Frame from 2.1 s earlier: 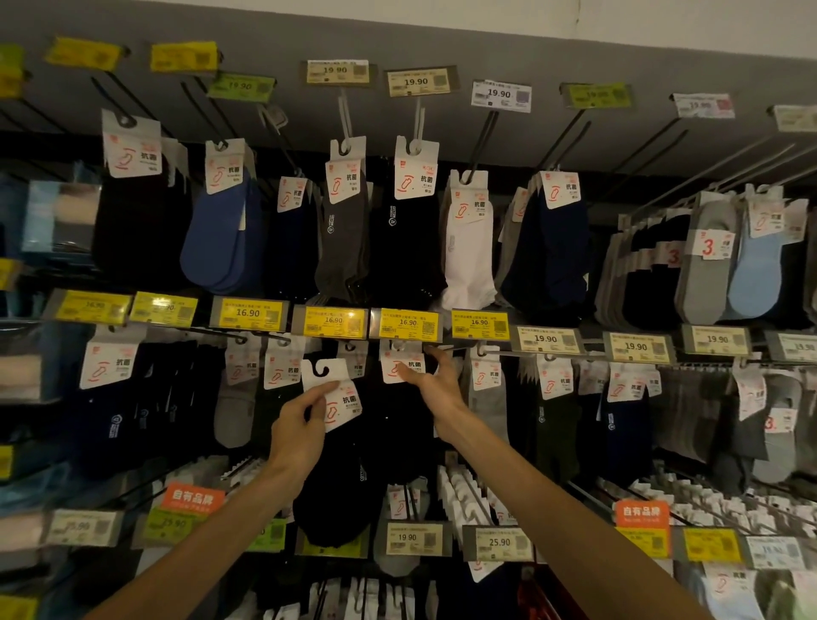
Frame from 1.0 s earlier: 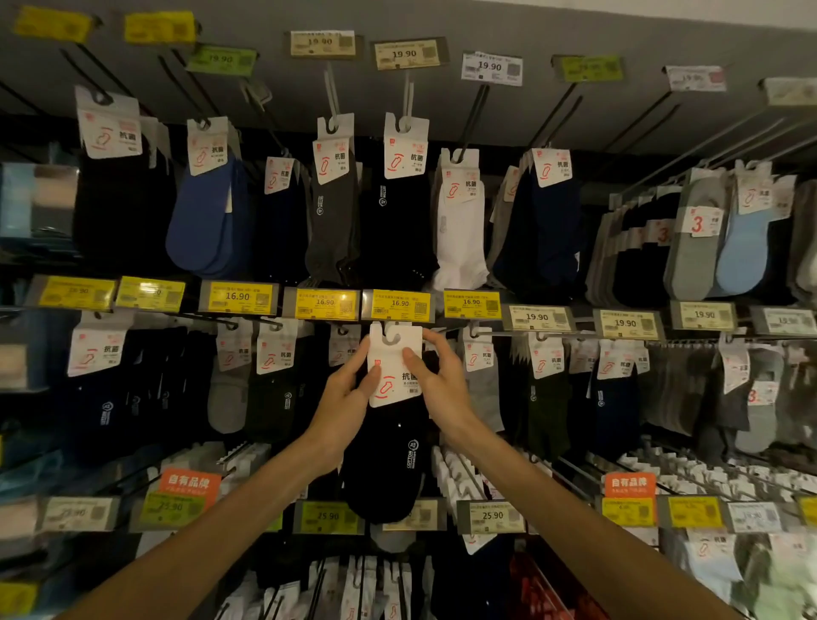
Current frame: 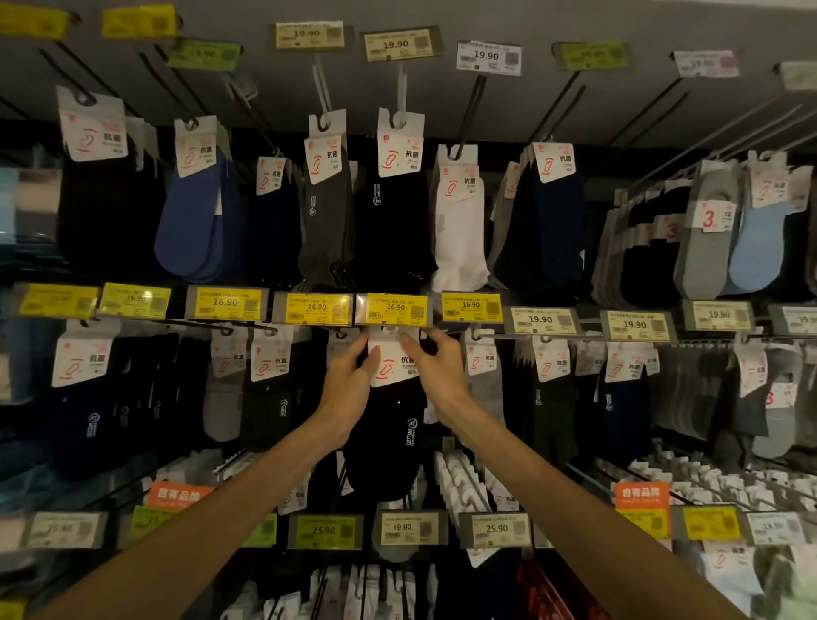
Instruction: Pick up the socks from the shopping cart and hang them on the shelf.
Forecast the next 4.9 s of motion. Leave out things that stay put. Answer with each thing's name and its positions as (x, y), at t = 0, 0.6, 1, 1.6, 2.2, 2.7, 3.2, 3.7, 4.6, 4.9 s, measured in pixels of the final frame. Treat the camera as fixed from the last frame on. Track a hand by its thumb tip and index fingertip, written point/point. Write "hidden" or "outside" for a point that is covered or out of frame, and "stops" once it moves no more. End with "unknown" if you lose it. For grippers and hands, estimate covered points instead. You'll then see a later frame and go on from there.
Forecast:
black sock pack with white label: (389, 419) (387, 397) (387, 389) (390, 395) (382, 404) hidden hidden hidden hidden hidden
left hand: (378, 351)/(379, 326) (369, 376)/(378, 345) (370, 386)/(399, 357) (376, 383)/(395, 353) (333, 547)/(357, 519) outside outside outside outside outside
right hand: (404, 334)/(402, 324) (391, 414)/(386, 365) (393, 403)/(386, 364) (395, 396)/(390, 361) (343, 553)/(336, 541) outside outside outside outside outside

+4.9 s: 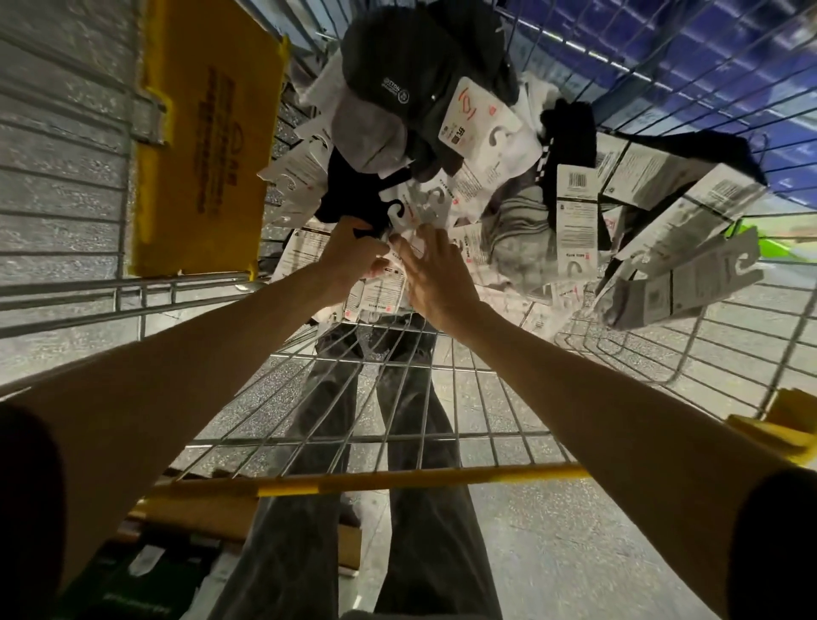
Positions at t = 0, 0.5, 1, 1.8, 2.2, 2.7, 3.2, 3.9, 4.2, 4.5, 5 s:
gray ankle sock pack with hook card: (521, 240) (521, 240) (521, 240) (521, 240) (518, 232) (515, 220) (494, 163) (466, 153) (450, 147) hidden hidden
gray ankle sock pack with hook card: hidden hidden hidden hidden hidden hidden (507, 143) (509, 115) (509, 98) hidden hidden
short gray sock pack with rounded toe: hidden hidden hidden hidden (417, 260) (377, 267) (363, 257) (382, 245) (394, 237) (440, 223) hidden
left hand: (384, 253)/(378, 231) (367, 244)/(384, 242) (378, 275)/(387, 257) (362, 283)/(366, 238) (423, 269)/(423, 237) (394, 261)/(381, 239) (377, 244)/(344, 177) unknown
right hand: (421, 291)/(402, 235) (418, 266)/(400, 225) (418, 290)/(423, 249) (432, 278)/(419, 240) (473, 178)/(463, 193) (517, 250)/(508, 210) (547, 123)/(578, 108) unknown

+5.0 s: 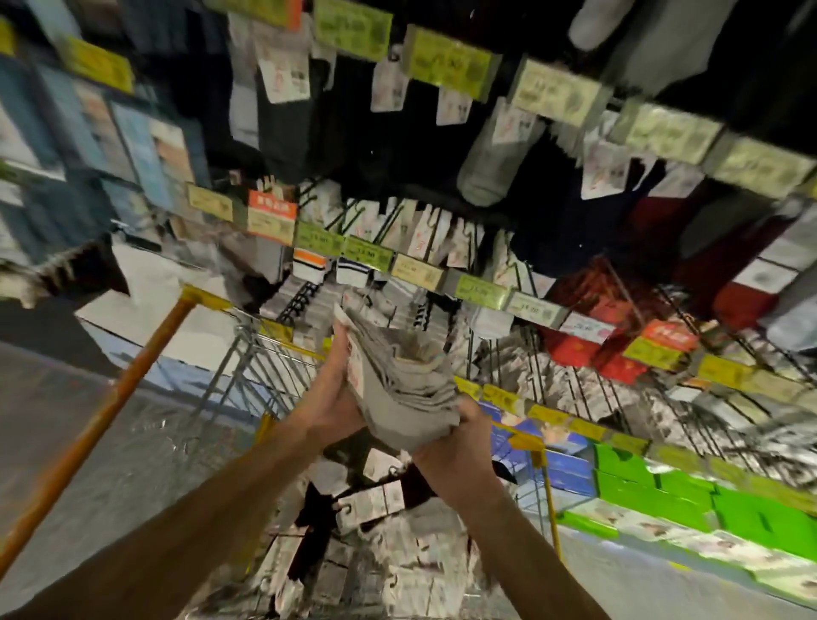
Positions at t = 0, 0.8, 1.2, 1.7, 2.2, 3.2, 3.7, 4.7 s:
gray ankle sock pack with hook card: (389, 384) (427, 262) (453, 204) (531, 87) (601, 112) (773, 97) outside outside
gray ankle sock pack with hook card: (415, 368) (391, 269) (408, 204) (449, 65) (510, 79) (701, 42) (749, 6) outside
short gray sock pack with rounded toe: (355, 416) (355, 176) (386, 49) outside outside hidden hidden hidden
left hand: (346, 322)/(401, 347) (476, 141)/(449, 147) (511, 26)/(484, 64) outside outside outside outside outside
right hand: (429, 384)/(406, 371) (440, 229)/(484, 163) (420, 161)/(503, 82) outside outside outside outside outside

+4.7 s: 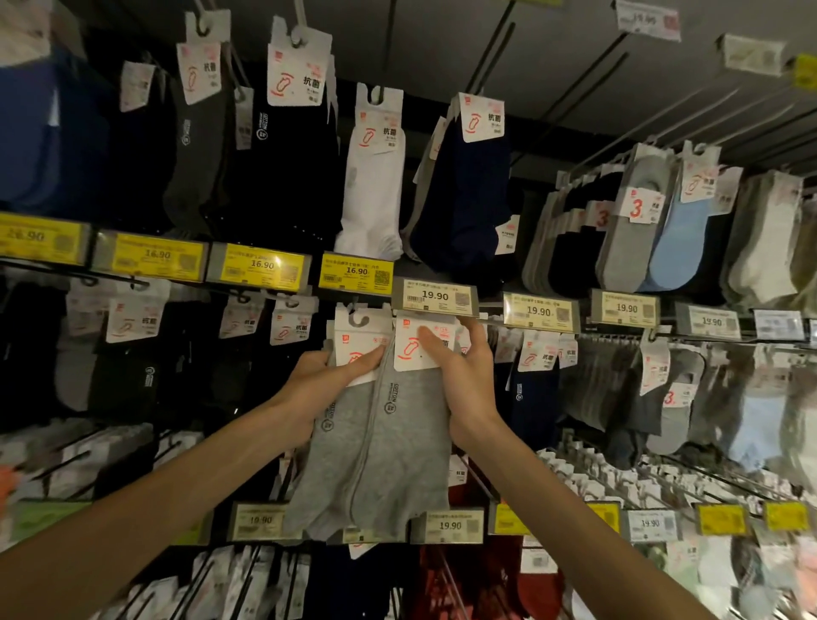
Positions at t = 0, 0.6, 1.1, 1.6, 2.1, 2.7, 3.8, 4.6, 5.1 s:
gray ankle sock pack with hook card: (408, 428) (419, 424) (416, 422) (418, 420) (418, 423) (416, 396) (399, 377) (377, 381) (377, 381)
gray ankle sock pack with hook card: (338, 428) (348, 428) (346, 424) (353, 427) (349, 427) (310, 430) (324, 462) (353, 475) (404, 456)
short gray sock pack with rounded toe: hidden hidden hidden hidden hidden (268, 442) hidden hidden (358, 442)
left hand: (386, 347)/(382, 354) (393, 349)/(389, 356) (393, 340)/(390, 347) (399, 343)/(394, 356) (396, 348)/(391, 356) (343, 361)/(332, 360) (352, 380)/(350, 378) (390, 393)/(386, 392) (416, 383)/(420, 391)
right hand: (419, 331)/(438, 311) (428, 312)/(440, 306) (426, 309)/(436, 303) (422, 304)/(432, 297) (429, 308)/(426, 302) (422, 349)/(447, 322) (380, 367)/(398, 324) (386, 374)/(390, 378) (438, 345)/(437, 336)

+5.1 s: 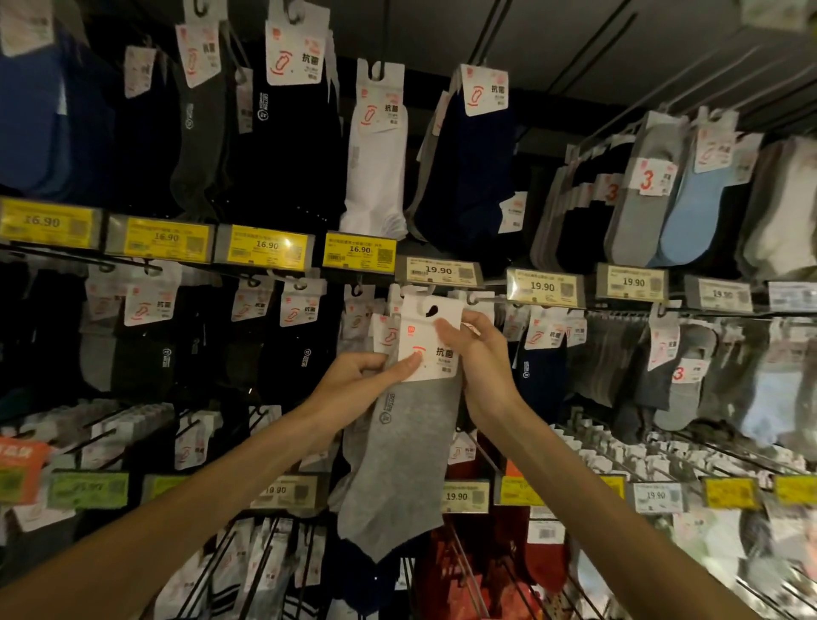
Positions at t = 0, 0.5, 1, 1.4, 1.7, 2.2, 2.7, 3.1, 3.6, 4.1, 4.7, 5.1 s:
gray ankle sock pack with hook card: (408, 428) (412, 394) (411, 394) (415, 395) (415, 394) (400, 389) (411, 364) (401, 364) (400, 354) stops
short gray sock pack with rounded toe: (364, 415) (373, 377) (372, 375) (377, 374) (375, 373) (365, 366) (312, 377) (294, 389) (292, 404) (310, 452) (331, 569) outside
left hand: (420, 358)/(424, 367) (423, 321)/(425, 334) (421, 324)/(422, 337) (426, 323)/(428, 335) (424, 321)/(426, 335) (415, 328)/(410, 347) (326, 348)/(323, 357) (301, 357)/(295, 372) (287, 402)/(275, 397) (287, 464)/(268, 462) (307, 600)/(283, 467) outside/(278, 590)
right hand: (441, 322)/(440, 313) (429, 286)/(434, 274) (431, 289)/(430, 279) (432, 286)/(427, 281) (432, 284)/(428, 277) (432, 300)/(439, 277) (409, 315)/(427, 287) (390, 352)/(391, 309) (344, 347)/(336, 345) (317, 368)/(307, 377) (337, 479)/(330, 480) (289, 563)/(283, 564)

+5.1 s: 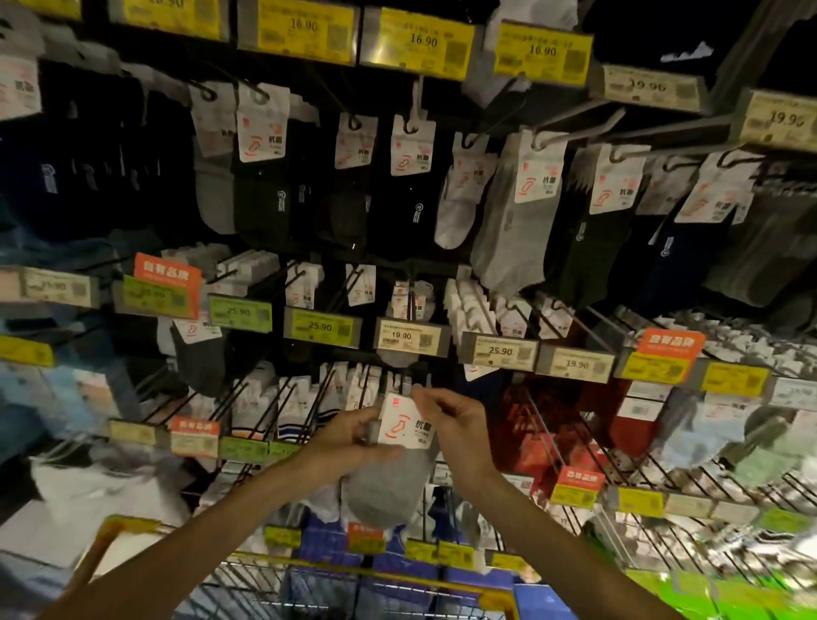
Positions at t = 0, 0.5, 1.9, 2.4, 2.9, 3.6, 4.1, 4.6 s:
short gray sock pack with rounded toe: (392, 463) (387, 425) (391, 397) (397, 363) (403, 333) (403, 333) hidden hidden
left hand: (401, 454)/(404, 416) (392, 383)/(394, 375) (393, 342)/(395, 349) unknown
right hand: (417, 396)/(410, 397) (402, 356)/(396, 351) (403, 380)/(402, 341) unknown

